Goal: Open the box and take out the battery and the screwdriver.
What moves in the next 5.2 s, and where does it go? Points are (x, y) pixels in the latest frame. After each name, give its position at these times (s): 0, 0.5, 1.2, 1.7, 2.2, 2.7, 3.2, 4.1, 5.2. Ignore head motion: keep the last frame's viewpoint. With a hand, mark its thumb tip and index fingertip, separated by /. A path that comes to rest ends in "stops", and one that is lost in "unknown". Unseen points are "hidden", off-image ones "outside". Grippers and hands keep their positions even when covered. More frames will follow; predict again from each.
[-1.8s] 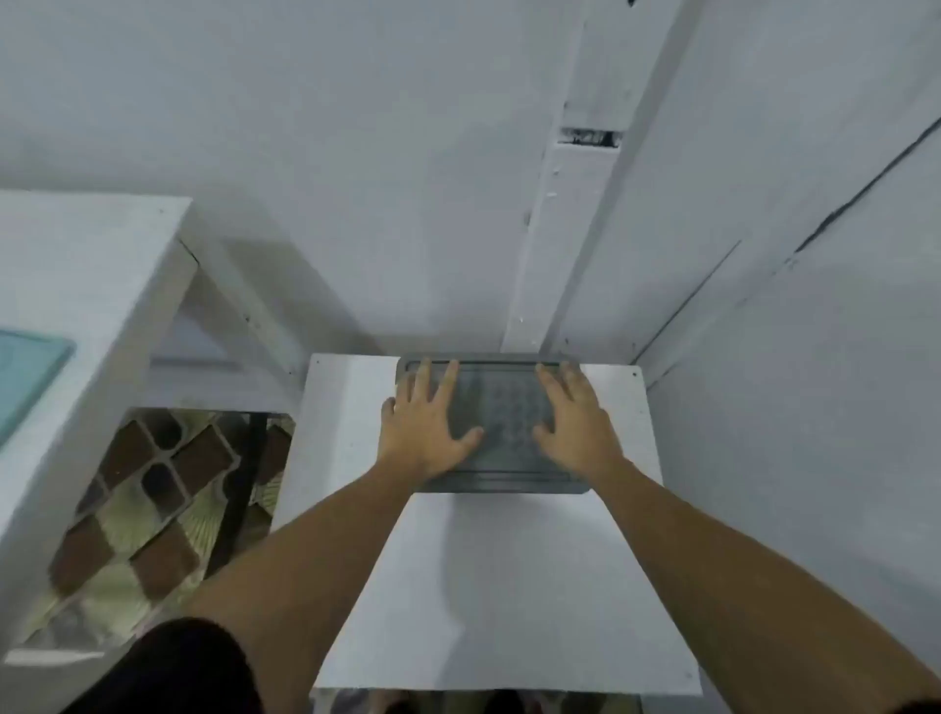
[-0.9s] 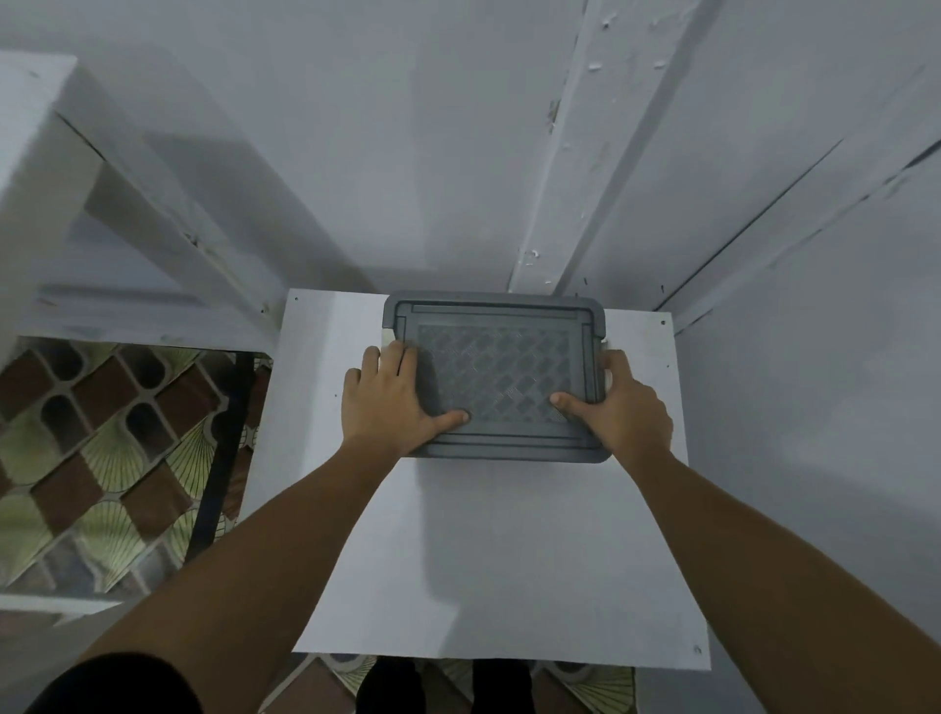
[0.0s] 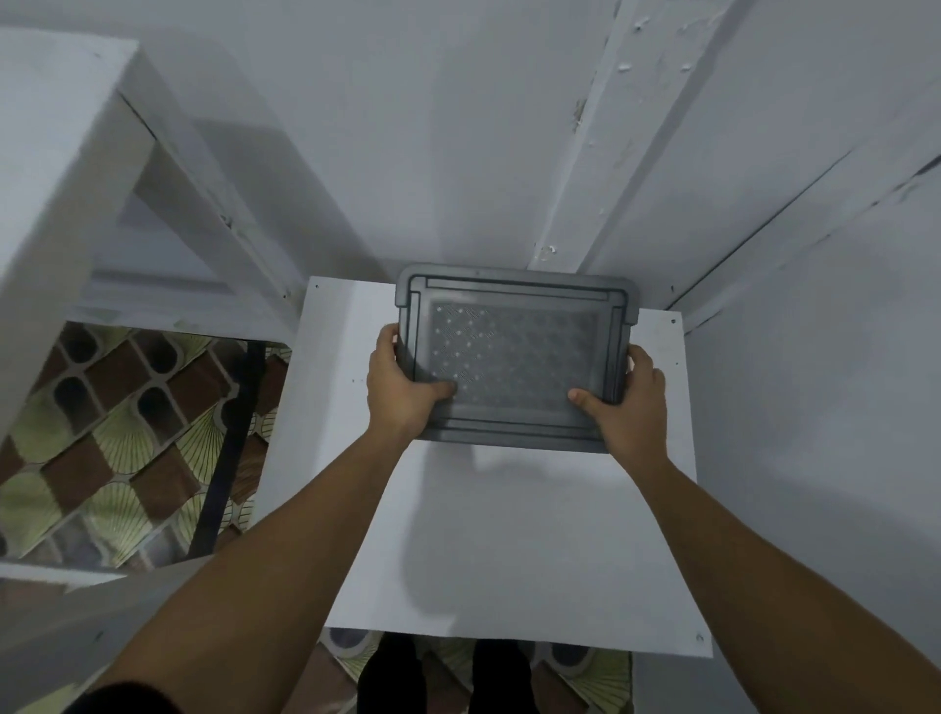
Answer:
gray plastic box lid: (515, 358) (503, 523) (492, 521) stops
bunch of green and white batteries: hidden (470, 361) (470, 361) (470, 361) (470, 361) (487, 359) (484, 370) (487, 377) (490, 386)
left hand: (463, 386)/(407, 330) (435, 553)/(376, 491) (444, 546)/(396, 492) (443, 511)/(417, 456) (493, 400)/(472, 335) (496, 387)/(469, 344) (492, 387)/(493, 340) (490, 367)/(483, 365) (484, 378)/(492, 375)
right hand: (568, 389)/(622, 347) (559, 563)/(627, 505) (539, 552)/(591, 498) (540, 517)/(573, 467) (530, 398)/(539, 350) (520, 384)/(520, 346) (510, 383)/(510, 361) (518, 377)/(516, 361) (520, 388)/(516, 373)

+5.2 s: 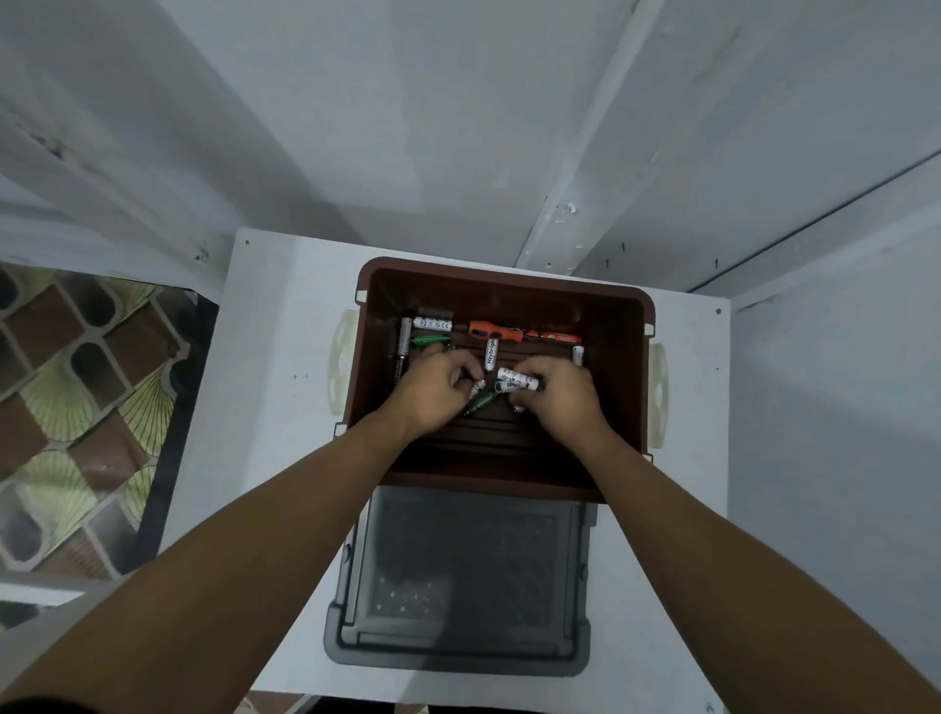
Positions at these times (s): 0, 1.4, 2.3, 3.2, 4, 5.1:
bunch of green and white batteries: (475, 393) (463, 365) (445, 364) (428, 339) hidden outside
bunch of white batteries: (516, 381) (519, 368) (504, 355) (520, 332) hidden outside
left hand: (467, 382)/(478, 378) (478, 373)/(475, 356) (463, 367)/(460, 350) (449, 351)/(445, 327) unknown
right hand: (514, 398)/(510, 377) (503, 384)/(511, 356) (480, 358)/(502, 352) (488, 345)/(498, 339) unknown

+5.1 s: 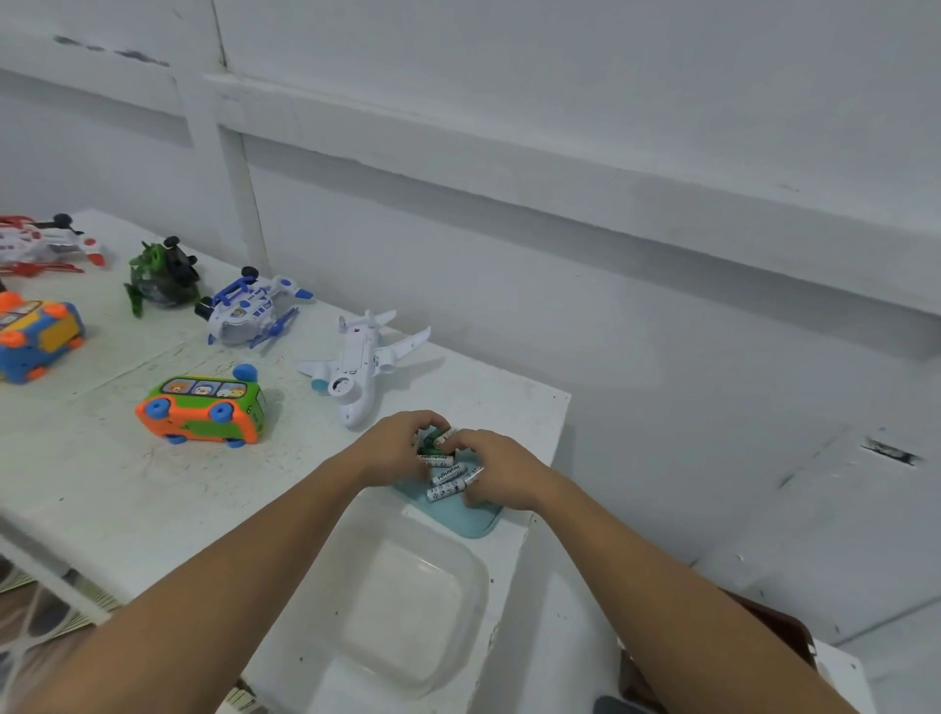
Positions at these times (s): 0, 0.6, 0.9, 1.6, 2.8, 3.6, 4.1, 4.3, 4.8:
bunch of green and white batteries: (432, 448) (433, 449) (439, 474) (439, 474) hidden hidden hidden hidden hidden
bunch of white batteries: (454, 481) (466, 480) (483, 486) (483, 486) hidden hidden hidden hidden hidden
small blue and red screwdriver: hidden hidden hidden hidden (714, 630) (717, 630) (677, 630) (677, 634) (679, 600)
left hand: (427, 478)/(447, 435) (432, 465)/(436, 424) (463, 455)/(471, 416) (754, 606)/(750, 575) (697, 633)/(682, 617) (692, 626)/(692, 619) (662, 624)/(672, 625) (665, 629)/(673, 625) (678, 604)/(672, 587)
right hand: (472, 495)/(443, 448) (471, 498)/(463, 443) (499, 479)/(501, 425) (793, 633)/(799, 599) (729, 645)/(738, 645) (722, 643)/(734, 635) (692, 639)/(686, 622) (680, 637)/(676, 622) (674, 629)/(672, 619)

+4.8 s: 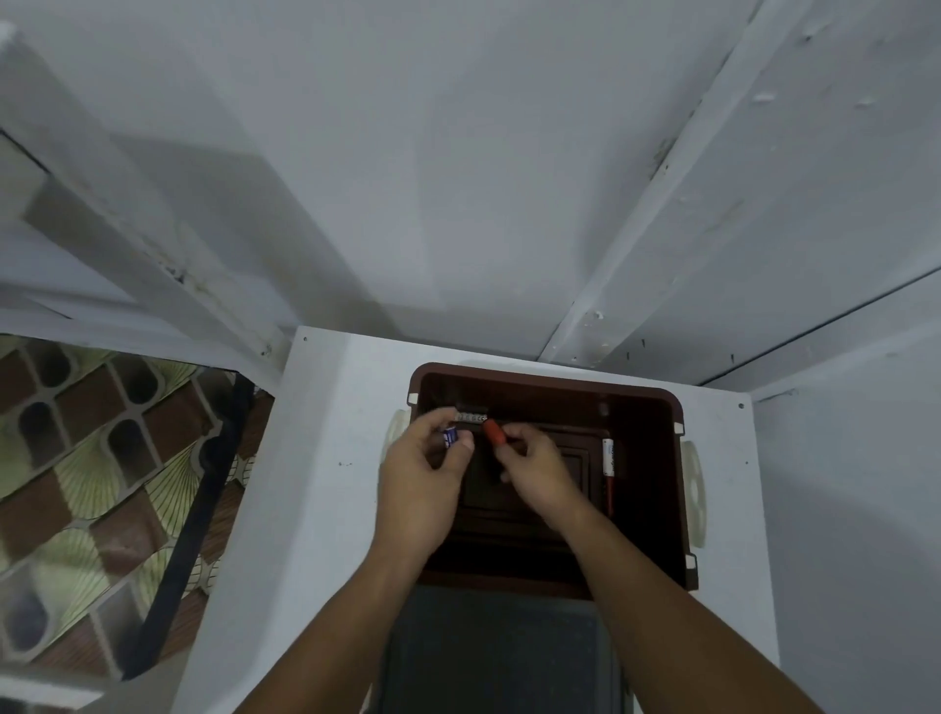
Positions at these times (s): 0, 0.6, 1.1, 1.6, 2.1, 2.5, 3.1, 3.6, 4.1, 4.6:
orange-handled screwdriver: (496, 434) (472, 442) (476, 436) (465, 431) (466, 429) (470, 429) (487, 428) (481, 421) (482, 429) (479, 434)
small blue and red screwdriver: (450, 437) (392, 440) stops
bunch of mixed batteries: (470, 418) (470, 418) (470, 418) (458, 419) (455, 420) (451, 422) (456, 420) (452, 421) (460, 444) (454, 458)
left hand: (466, 432)/(461, 406) (405, 446)/(399, 413) stops
right hand: (494, 443)/(493, 429) (450, 463)/(456, 433) (459, 448)/(453, 441) (444, 442)/(431, 437) (443, 441)/(430, 432) (435, 432)/(432, 426) (454, 432)/(459, 421) (447, 429)/(451, 415) (443, 448)/(446, 427) (436, 449)/(421, 440)

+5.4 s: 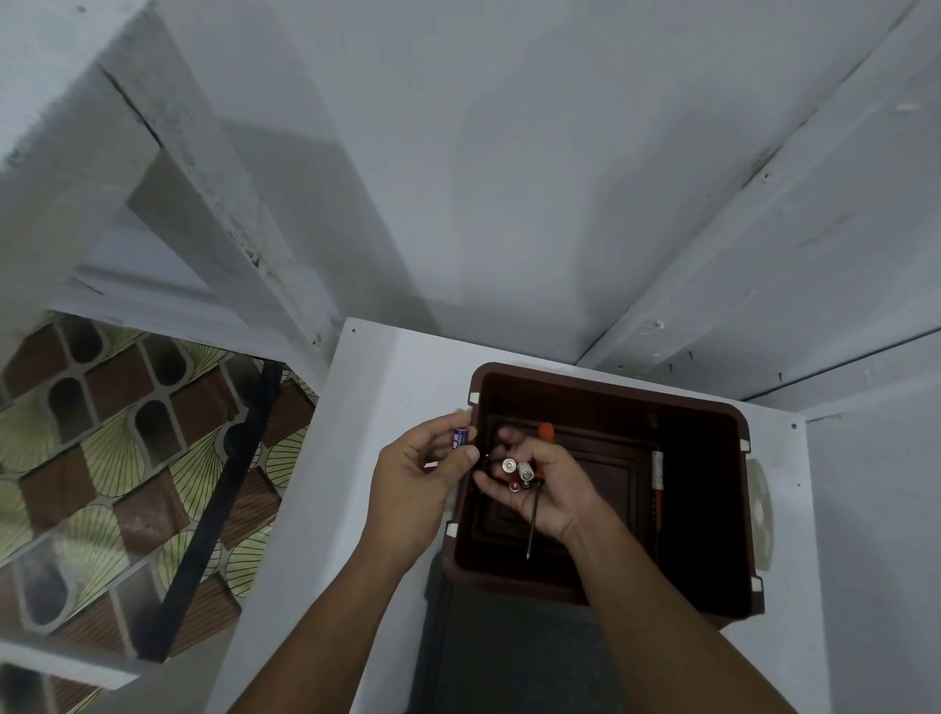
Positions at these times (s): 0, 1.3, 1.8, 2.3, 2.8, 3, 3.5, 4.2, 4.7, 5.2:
orange-handled screwdriver: (544, 440) (511, 451) (585, 443) (852, 485) (842, 498) (837, 500) (827, 494) (827, 497) (822, 496) (810, 432)
small blue and red screwdriver: (460, 437) (460, 438) (475, 433) (630, 474) (648, 467) (651, 469) (643, 477) (643, 502) (648, 493) (590, 454)
bunch of mixed batteries: (516, 471) (499, 482) (554, 478) (837, 523) (829, 526) (821, 525) (818, 525) (816, 524) (810, 524) (828, 515)
red battery: (657, 509) (657, 509) (657, 509) (657, 509) hidden hidden hidden (659, 518) (664, 504) (622, 448)
left hand: (470, 449)/(471, 412) (470, 447)/(471, 412) (487, 438)/(490, 411) (646, 488)/(658, 479) (665, 479)/(662, 449) (661, 485)/(676, 464) (652, 476)/(664, 481) (673, 557)/(658, 485) (675, 532)/(672, 494) (646, 500)/(652, 430)
right hand: (499, 463)/(494, 439) (486, 488)/(482, 467) (531, 460)/(521, 439) (782, 484)/(759, 465) (777, 498)/(758, 477) (774, 502)/(755, 480) (766, 497)/(755, 475) (765, 497)/(755, 475) (763, 498)/(750, 477) (721, 456)/(707, 430)

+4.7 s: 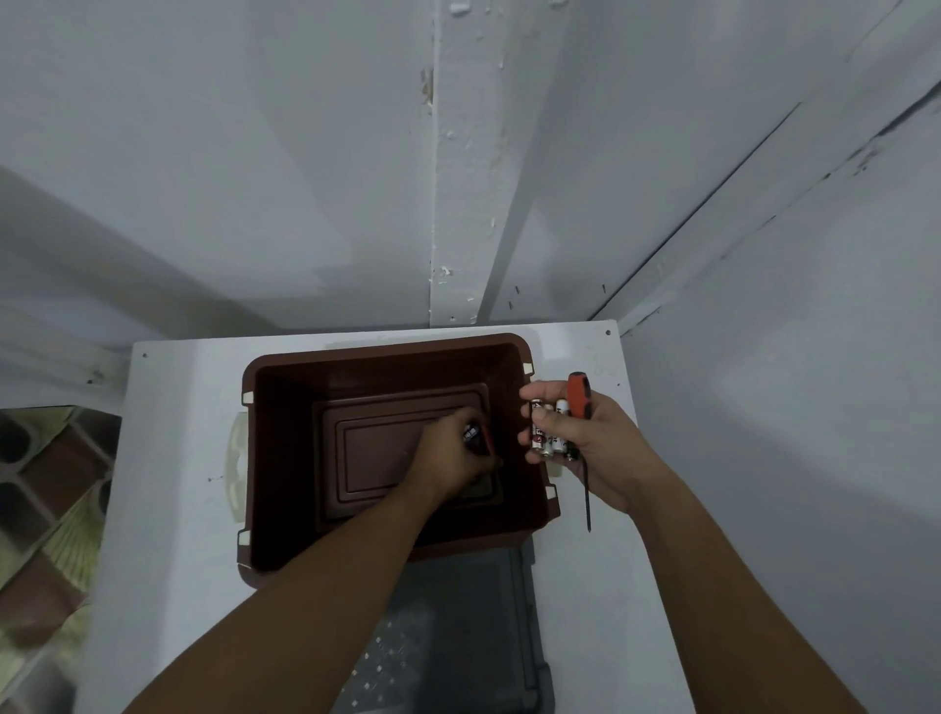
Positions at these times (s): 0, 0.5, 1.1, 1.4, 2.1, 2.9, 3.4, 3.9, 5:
orange-handled screwdriver: (579, 397) (444, 358) hidden hidden hidden hidden hidden hidden hidden
small blue and red screwdriver: (470, 434) (279, 434) hidden hidden hidden hidden hidden hidden hidden
bunch of mixed batteries: (550, 430) (408, 426) hidden hidden hidden hidden hidden hidden hidden
red battery: (487, 440) (317, 417) hidden hidden hidden hidden hidden hidden hidden
left hand: (499, 464)/(492, 429) (345, 462)/(335, 392) unknown
right hand: (534, 415)/(521, 398) (377, 403)/(359, 382) unknown

